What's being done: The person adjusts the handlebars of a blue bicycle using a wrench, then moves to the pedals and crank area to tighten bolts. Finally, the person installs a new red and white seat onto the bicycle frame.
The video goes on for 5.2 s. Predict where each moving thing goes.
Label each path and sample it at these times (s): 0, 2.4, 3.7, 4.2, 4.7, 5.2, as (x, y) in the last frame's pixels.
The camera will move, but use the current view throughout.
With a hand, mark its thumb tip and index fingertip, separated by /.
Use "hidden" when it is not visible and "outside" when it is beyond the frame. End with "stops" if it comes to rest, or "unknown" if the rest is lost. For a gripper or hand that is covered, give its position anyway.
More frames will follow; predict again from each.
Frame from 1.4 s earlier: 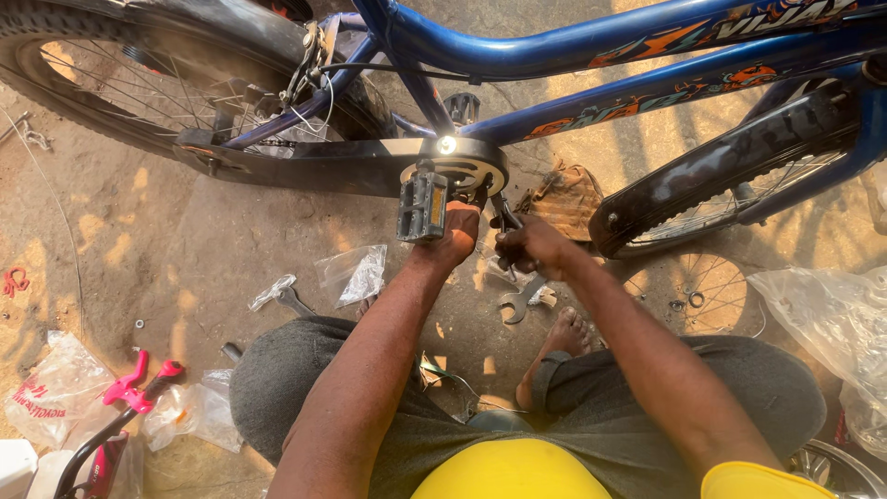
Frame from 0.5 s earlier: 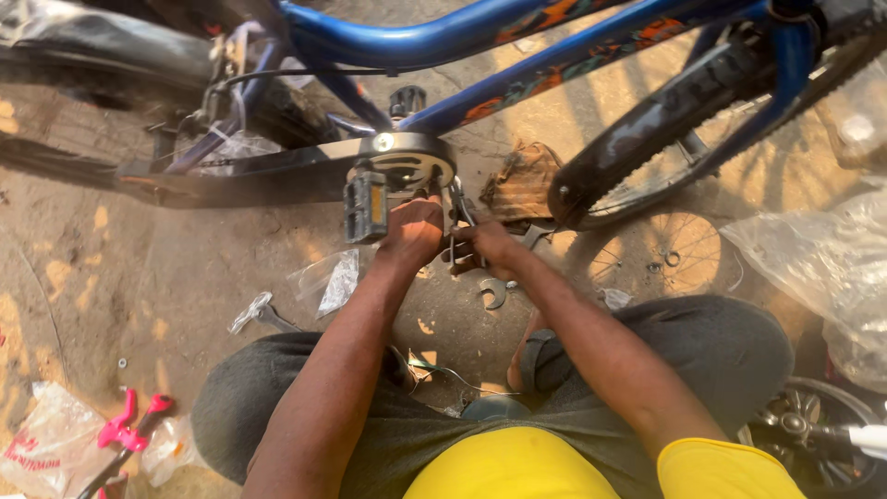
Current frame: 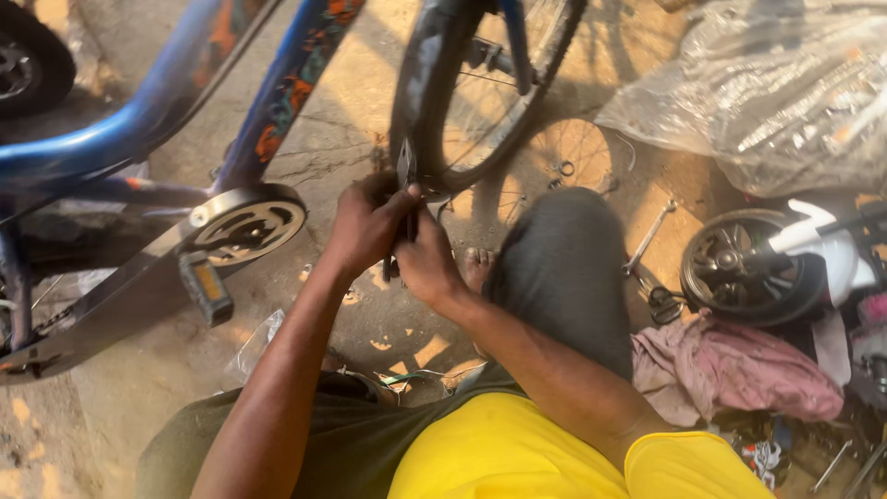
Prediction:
metal pliers: (405, 191) (555, 178) (552, 199) (552, 181) (508, 186) (283, 250)
red-handled screwdriver: hidden hidden (657, 218) (629, 118) outside hidden
left hand: (415, 186)/(411, 184) (585, 153)/(571, 168) (563, 149)/(575, 171) (571, 161)/(570, 181) (513, 165)/(512, 152) (271, 208)/(287, 199)

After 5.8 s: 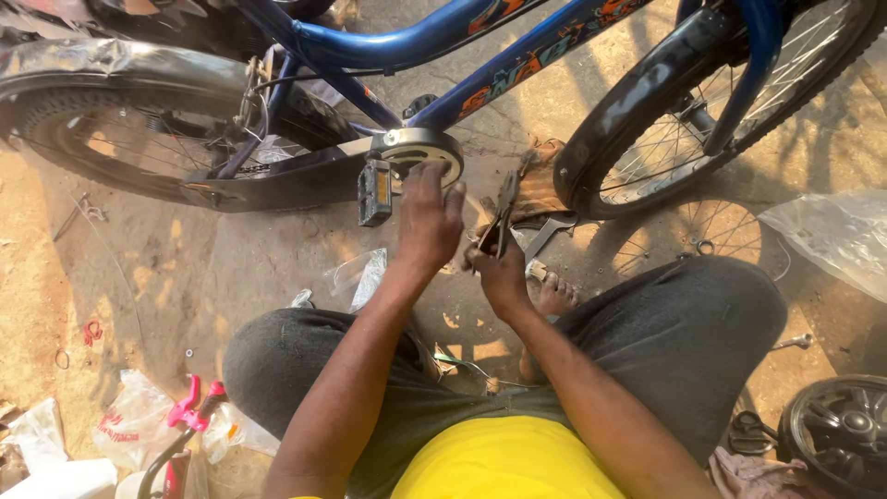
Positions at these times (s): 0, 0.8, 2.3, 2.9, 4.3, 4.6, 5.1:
metal pliers: (502, 215) (458, 208) (473, 214) (420, 168) (398, 133) (397, 131) (403, 138)
bicycle crank with black pedal: (374, 193) (374, 193) (338, 220) (372, 226) stops
left hand: (459, 189)/(446, 169) (449, 227)/(446, 204) (380, 199)/(391, 178) (397, 106)/(401, 135) (371, 82)/(422, 125) (367, 80)/(420, 126) (361, 82)/(415, 119)
right hand: (468, 240)/(470, 224) (434, 216)/(449, 186) (463, 234)/(462, 226) (437, 179)/(418, 190) (406, 139)/(391, 119) (399, 149)/(391, 123) (409, 143)/(395, 122)

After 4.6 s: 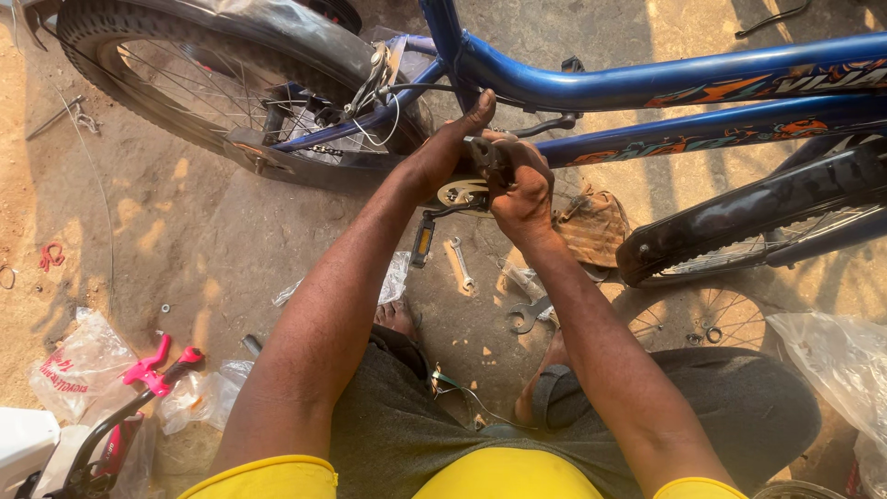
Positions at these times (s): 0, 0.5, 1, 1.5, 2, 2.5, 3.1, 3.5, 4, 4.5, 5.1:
metal pliers: (488, 157) (490, 164) (485, 158) (504, 271) (504, 205) (503, 208) (501, 203) (485, 203) (482, 202) (475, 200) (488, 198)
left hand: (481, 98)/(502, 151) (477, 100)/(500, 144) (480, 99)/(502, 146) (500, 120)/(510, 148) (503, 121)/(509, 145) stops
right hand: (481, 174)/(487, 148) (493, 170)/(490, 147) (493, 162)/(490, 156) (493, 302)/(493, 270) (515, 220)/(491, 223) (513, 215)/(485, 225) (509, 221)/(484, 237) (486, 221)/(460, 229) (476, 214)/(448, 215) (463, 214)/(443, 214) (483, 219)/(463, 224)

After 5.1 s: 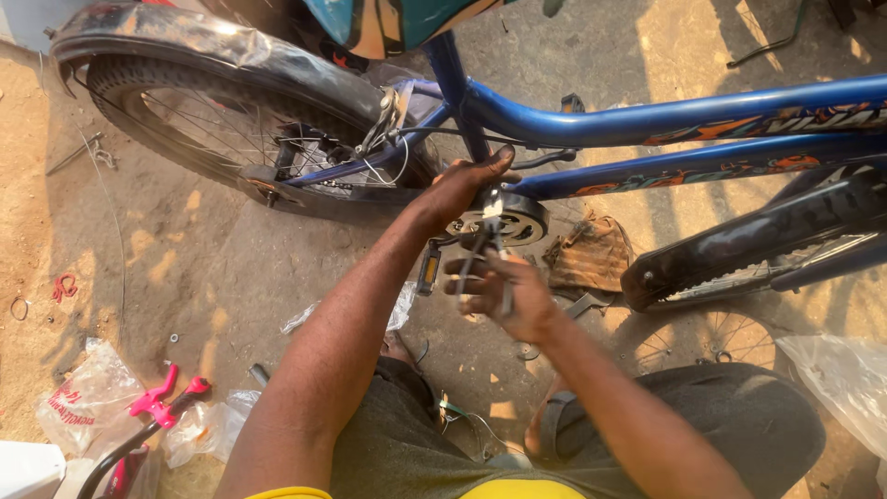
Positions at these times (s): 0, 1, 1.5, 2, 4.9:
metal pliers: (489, 229) (469, 230) (474, 229) (483, 226) (543, 273)
right hand: (485, 249)/(466, 255) (454, 239)/(437, 242) (452, 236)/(433, 239) (468, 235)/(449, 241) (541, 276)/(526, 278)

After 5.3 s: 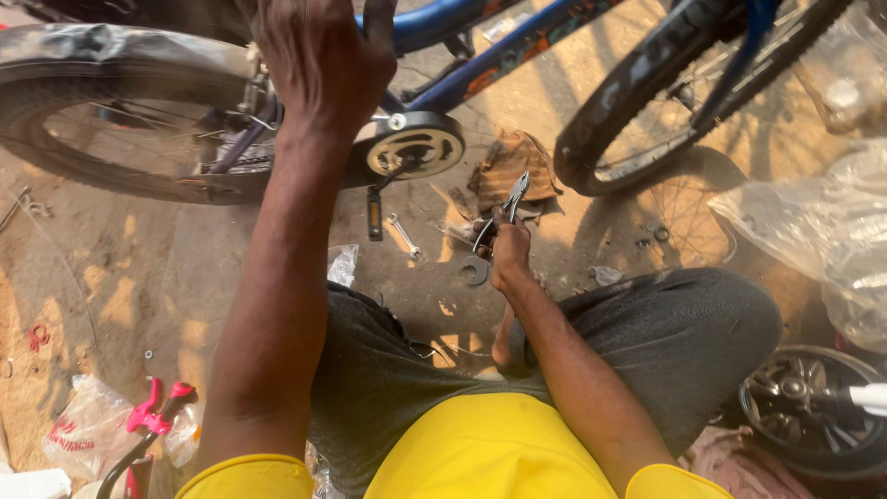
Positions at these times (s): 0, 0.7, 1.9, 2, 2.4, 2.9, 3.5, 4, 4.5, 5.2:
metal pliers: (507, 208) (591, 241) (573, 235) (572, 234) (572, 234) (572, 234) (572, 234) (572, 234) (572, 234) hidden
small clear bag of bolts: hidden hidden hidden (709, 377) (613, 344) (679, 372) (738, 396) (729, 337) (743, 361) (831, 324)
pink cloth: (728, 460) (728, 460) (728, 460) (728, 460) (728, 460) (728, 460) (728, 460) (700, 488) (661, 472) (671, 467)
left hand: (392, 28)/outside (567, 143)/(557, 102) (799, 289)/(793, 265) (821, 319)/(815, 298) (697, 333)/(696, 315) (703, 388)/(711, 343) (758, 431)/(741, 389) (745, 366)/(719, 325) (757, 388)/(736, 343) (857, 348)/(839, 290)
right hand: (499, 206)/(490, 210) (578, 232)/(566, 239) (760, 342)/(765, 319) (771, 364)/(767, 349) (635, 342)/(641, 336) (690, 386)/(673, 373) (791, 463)/(789, 459) (778, 473)/(776, 493) (723, 495)/outside outside

